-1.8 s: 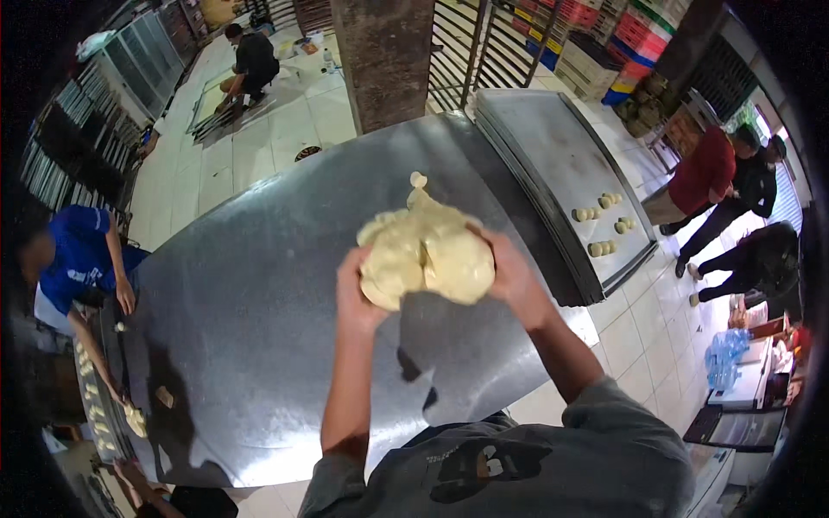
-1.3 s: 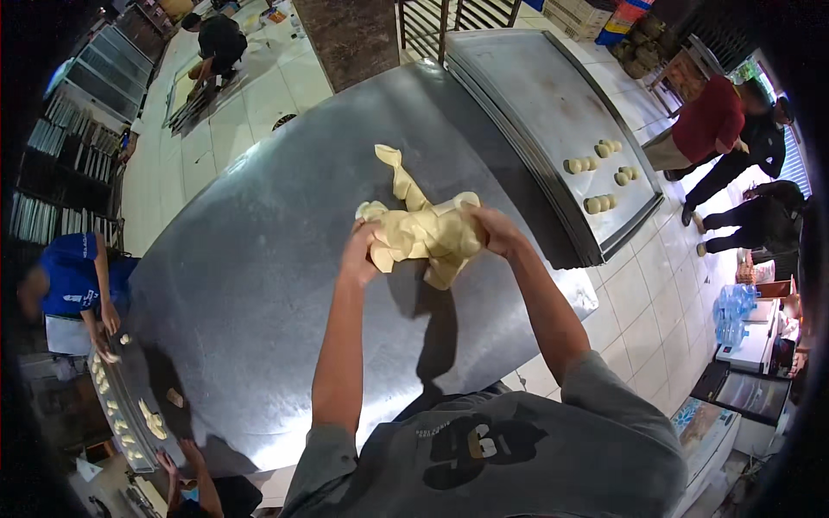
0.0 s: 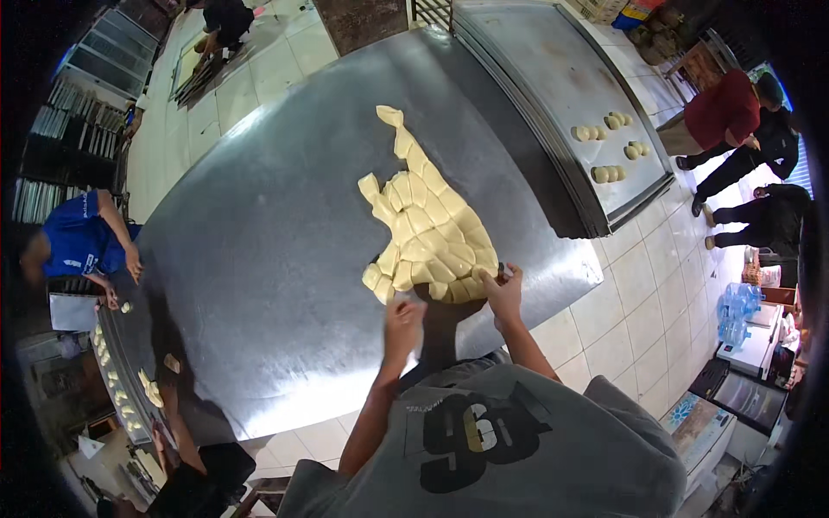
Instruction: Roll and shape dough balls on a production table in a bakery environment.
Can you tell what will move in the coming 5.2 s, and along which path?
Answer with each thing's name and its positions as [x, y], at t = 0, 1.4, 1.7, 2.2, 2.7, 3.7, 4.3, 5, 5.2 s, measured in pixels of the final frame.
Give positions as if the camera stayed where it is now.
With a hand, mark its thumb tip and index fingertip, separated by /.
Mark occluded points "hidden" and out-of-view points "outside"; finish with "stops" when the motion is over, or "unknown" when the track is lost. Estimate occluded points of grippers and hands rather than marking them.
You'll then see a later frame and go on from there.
large scored dough slab: [430, 231] [434, 216] [421, 207] [414, 221] [394, 243] stops
small dough ball: hidden hidden hidden hidden [463, 358] [423, 474] hidden hidden hidden
small dough ball: hidden hidden hidden [457, 294] [471, 344] [453, 431] hidden hidden hidden
left hand: [415, 307]/[403, 301] [454, 251]/[450, 246] [419, 219]/[423, 219] [411, 267]/[414, 259] [468, 341]/[460, 317] [457, 367]/[439, 368] [352, 303]/[347, 304] [351, 303]/[345, 305] [358, 324]/[355, 325]
right hand: [483, 272]/[500, 262] [497, 233]/[490, 236] [467, 251]/[470, 249] [454, 291]/[457, 287] [481, 334]/[471, 319] [485, 358]/[497, 366] [487, 243]/[493, 238] [502, 224]/[507, 222] [523, 240]/[527, 237]

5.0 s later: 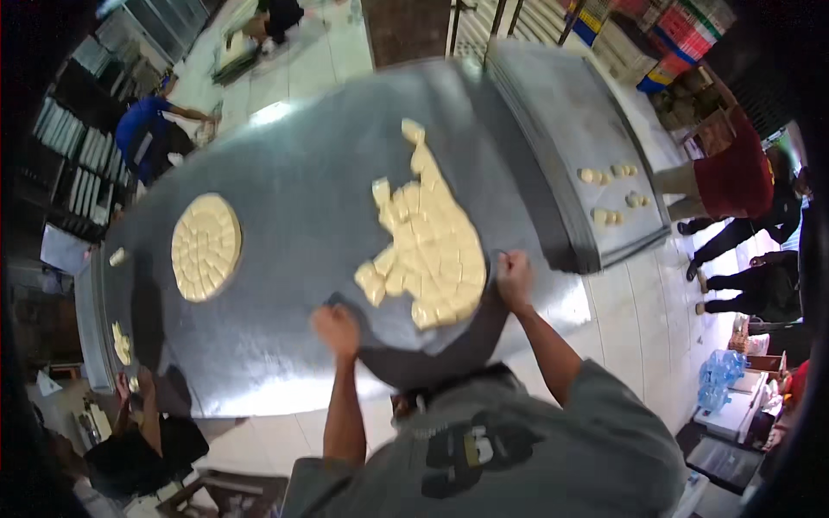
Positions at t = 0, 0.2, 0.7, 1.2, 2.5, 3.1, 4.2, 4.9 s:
small dough ball: hidden hidden [508, 311] [402, 341] stops
small dough ball: hidden hidden hidden [396, 275] hidden hidden [385, 370] [396, 355]
small dough ball: hidden hidden hidden hidden hidden hidden [448, 339] [459, 311]
left hand: [344, 322]/[338, 322] [348, 344]/[345, 343] [397, 360]/[386, 348] [411, 293]/[404, 282] [447, 351]/[434, 342] [347, 374]/[337, 362] [394, 374]/[383, 362] [394, 340]/[393, 322]
right hand: [507, 269]/[512, 267] [524, 286]/[529, 284] [511, 319]/[517, 303] [475, 317]/[476, 306] [412, 332]/[410, 322] [517, 313]/[517, 299] [458, 347]/[455, 331] [435, 335]/[433, 312]

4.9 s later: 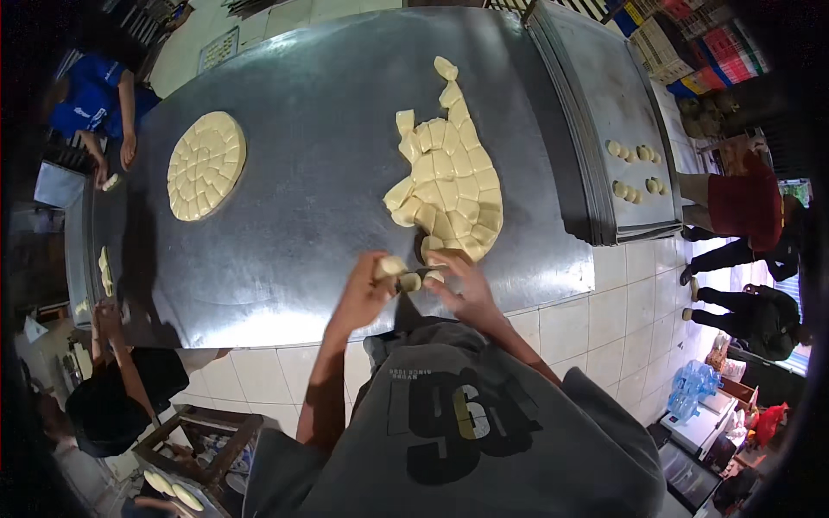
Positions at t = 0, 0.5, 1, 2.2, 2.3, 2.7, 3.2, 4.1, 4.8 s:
small dough ball: [391, 286] [391, 286] [391, 286] [391, 286] [391, 286] [405, 284] [416, 282] hidden hidden
small dough ball: [390, 267] hidden hidden [361, 287] [357, 301] [364, 294] [392, 301] hidden hidden
small dough ball: [434, 251] hidden hidden [568, 236] [553, 228] hidden hidden hidden hidden
left hand: [390, 279]/[392, 260] [450, 317]/[422, 295] [359, 291]/[355, 272] [369, 286]/[362, 282] [364, 302]/[356, 296] [375, 304]/[362, 288] [400, 310]/[393, 292] [335, 308]/[333, 295] [387, 225]/[377, 212]
right hand: [434, 279]/[435, 255] [406, 291]/[414, 302] [490, 259]/[488, 252] [557, 235]/[567, 227] [542, 237]/[552, 224] [412, 288]/[391, 269] [445, 291]/[424, 262] [369, 298]/[364, 286] [588, 131]/[587, 140]

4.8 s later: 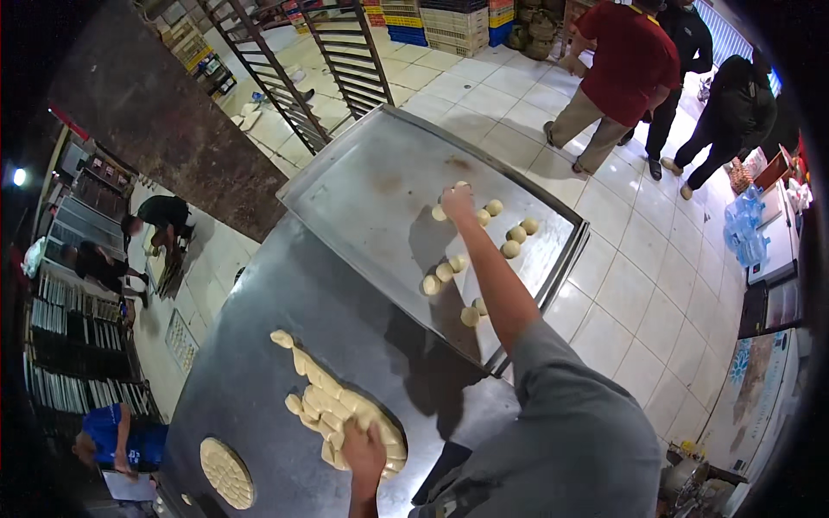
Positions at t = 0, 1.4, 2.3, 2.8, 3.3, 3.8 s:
left hand: [371, 425]/[358, 420] [443, 436]/[444, 432] [413, 420]/[399, 416] [457, 428]/[444, 422] [444, 434]/[435, 429] [400, 452]/[389, 451]
right hand: [449, 189]/[458, 192] [319, 343]/[313, 331] [384, 404]/[376, 403] [443, 420]/[439, 417] [421, 442]/[453, 434] [494, 347]/[488, 331]

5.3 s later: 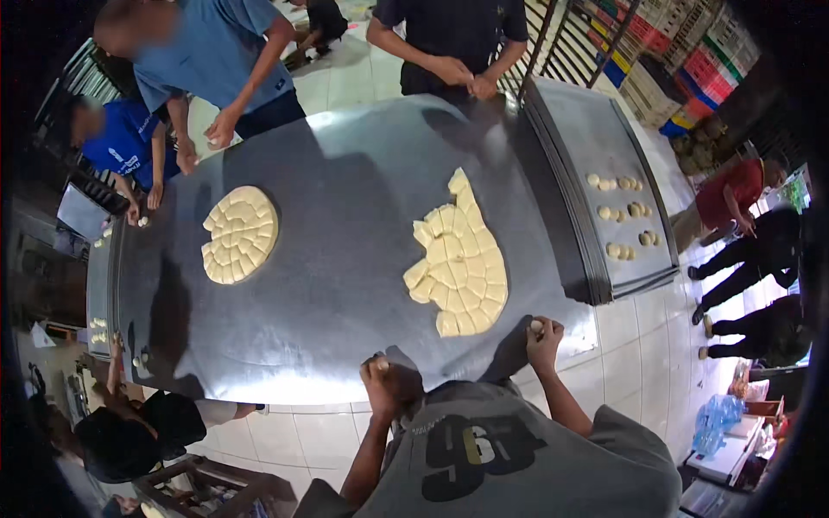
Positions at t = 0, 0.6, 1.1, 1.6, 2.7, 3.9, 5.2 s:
small dough ball: [381, 365] [403, 360] stops
small dough ball: [536, 326] hidden hidden [421, 346] stops
small dough ball: hidden hidden [418, 343] [458, 344] hidden hidden [399, 375]
small dough ball: hidden hidden hidden [474, 338] hidden hidden [440, 334]
left hand: [397, 360]/[387, 355] [457, 326]/[457, 311] [429, 344]/[417, 352] [464, 344]/[456, 338] [369, 351]/[358, 341] [349, 318]/[345, 318] [410, 259]/[403, 255]
right hand: [520, 327]/[527, 318] [474, 316]/[469, 305] [450, 327]/[444, 307] [473, 342]/[467, 328] [533, 317]/[537, 303] [553, 264]/[560, 261] [439, 287]/[440, 264]

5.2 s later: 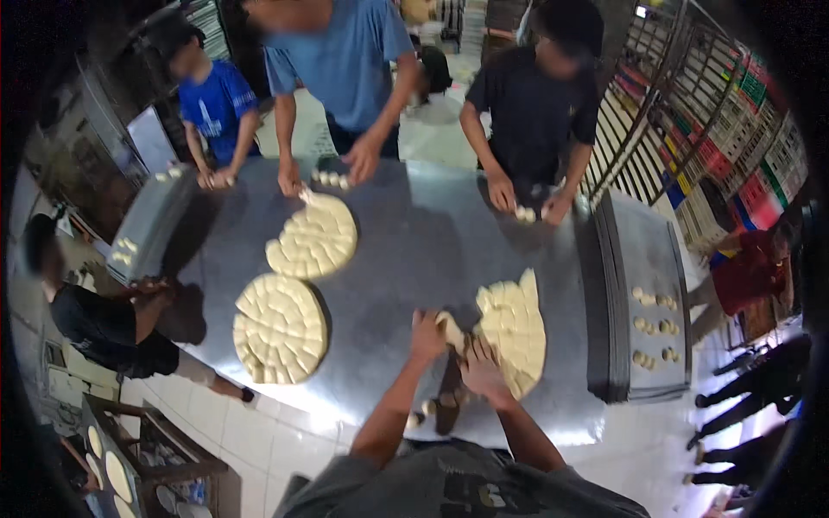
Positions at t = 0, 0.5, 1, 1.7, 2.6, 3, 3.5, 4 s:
small dough ball: [447, 325] [432, 382] [472, 391] hidden hidden hidden [381, 378] [387, 430]
small dough ball: hidden [449, 386] [488, 384] hidden hidden hidden [575, 390] [420, 410]
left hand: [443, 325]/[437, 319] [430, 370]/[423, 361] [481, 408]/[474, 397] [412, 384]/[411, 368] [398, 374]/[392, 369] [389, 370]/[386, 364] [388, 389]/[385, 382] [401, 437]/[391, 424]
right hand: [460, 359]/[468, 338] [440, 389]/[438, 369] [474, 377]/[469, 366] [546, 391]/[543, 386] [560, 391]/[563, 390] [579, 384]/[587, 380] [564, 389]/[571, 383] [428, 415]/[419, 399]

